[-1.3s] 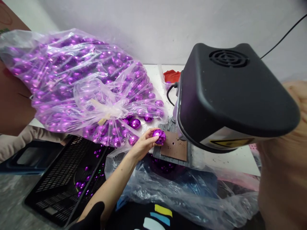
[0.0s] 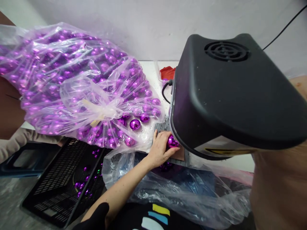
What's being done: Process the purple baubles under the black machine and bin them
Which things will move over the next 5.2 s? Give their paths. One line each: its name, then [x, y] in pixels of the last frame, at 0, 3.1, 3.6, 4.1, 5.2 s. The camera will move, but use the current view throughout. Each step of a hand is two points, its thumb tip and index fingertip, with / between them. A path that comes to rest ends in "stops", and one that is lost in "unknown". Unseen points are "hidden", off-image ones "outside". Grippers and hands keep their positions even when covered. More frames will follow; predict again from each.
purple faceted bauble: [135, 125] [135, 124] [163, 139] [173, 143] [173, 142]
left hand: [178, 148]/[176, 136] [142, 126]/[140, 117] [165, 142]/[162, 131] [175, 149]/[175, 138] [179, 149]/[175, 136]

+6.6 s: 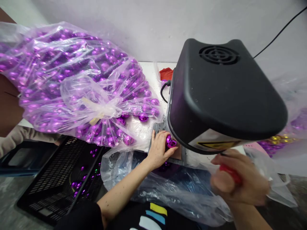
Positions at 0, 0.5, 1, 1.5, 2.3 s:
purple faceted bauble: [171, 141] [159, 170] hidden hidden hidden
purple faceted bauble: [143, 117] [143, 117] [148, 125] [160, 138] [168, 141]
left hand: [176, 146]/[173, 135] [168, 172]/[167, 149] [152, 129]/[150, 118] [164, 144]/[161, 133] [176, 145]/[172, 137]

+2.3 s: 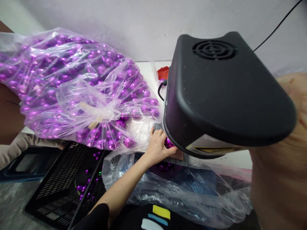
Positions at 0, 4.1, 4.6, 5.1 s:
purple faceted bauble: hidden [145, 133] [146, 133] [148, 142]
left hand: [178, 146]/[173, 138] [144, 125]/[145, 123] [144, 137]/[150, 132] [140, 133]/[151, 133]

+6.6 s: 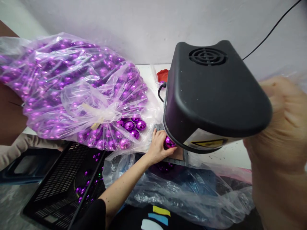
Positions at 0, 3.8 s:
purple faceted bauble: [141, 125] [161, 143]
left hand: [177, 149]/[174, 137] [167, 151]/[164, 136]

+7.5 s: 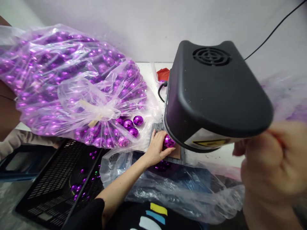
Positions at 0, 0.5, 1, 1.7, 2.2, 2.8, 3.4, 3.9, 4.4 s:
red-handled press lever: hidden hidden hidden hidden [259, 100] [268, 101] [270, 102] hidden hidden
purple faceted bauble: [169, 141] [158, 175] hidden hidden hidden hidden hidden hidden hidden
purple faceted bauble: [138, 121] [138, 121] [143, 126] [166, 144] [167, 138] [167, 140] [167, 145] [160, 137] [168, 142]
left hand: [175, 148]/[172, 136] [165, 178]/[165, 151] [149, 130]/[147, 120] [170, 146]/[169, 138] [169, 142]/[164, 135] [169, 143]/[163, 138] [171, 144]/[166, 138] [162, 137]/[160, 128] [172, 147]/[170, 137]

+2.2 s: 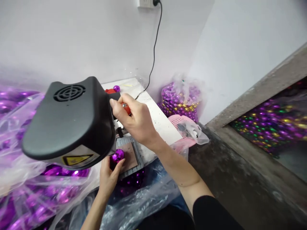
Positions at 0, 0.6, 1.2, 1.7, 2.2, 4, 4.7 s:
red-handled press lever: [127, 109] [129, 109] [129, 109] hidden hidden [152, 160] [126, 103]
purple faceted bauble: [118, 156] [120, 157] [121, 162] [111, 158] [121, 159] stops
left hand: [123, 158]/[118, 153] [124, 158]/[119, 156] [126, 159]/[121, 155] [112, 159]/[110, 149] [127, 161]/[123, 152] [128, 159]/[125, 152] [129, 159]/[123, 151]
right hand: [107, 102]/[122, 112] [110, 100]/[124, 113] [110, 102]/[122, 113] [111, 102]/[125, 112] [111, 102]/[126, 113] [143, 162]/[142, 156] [123, 113]/[130, 118]

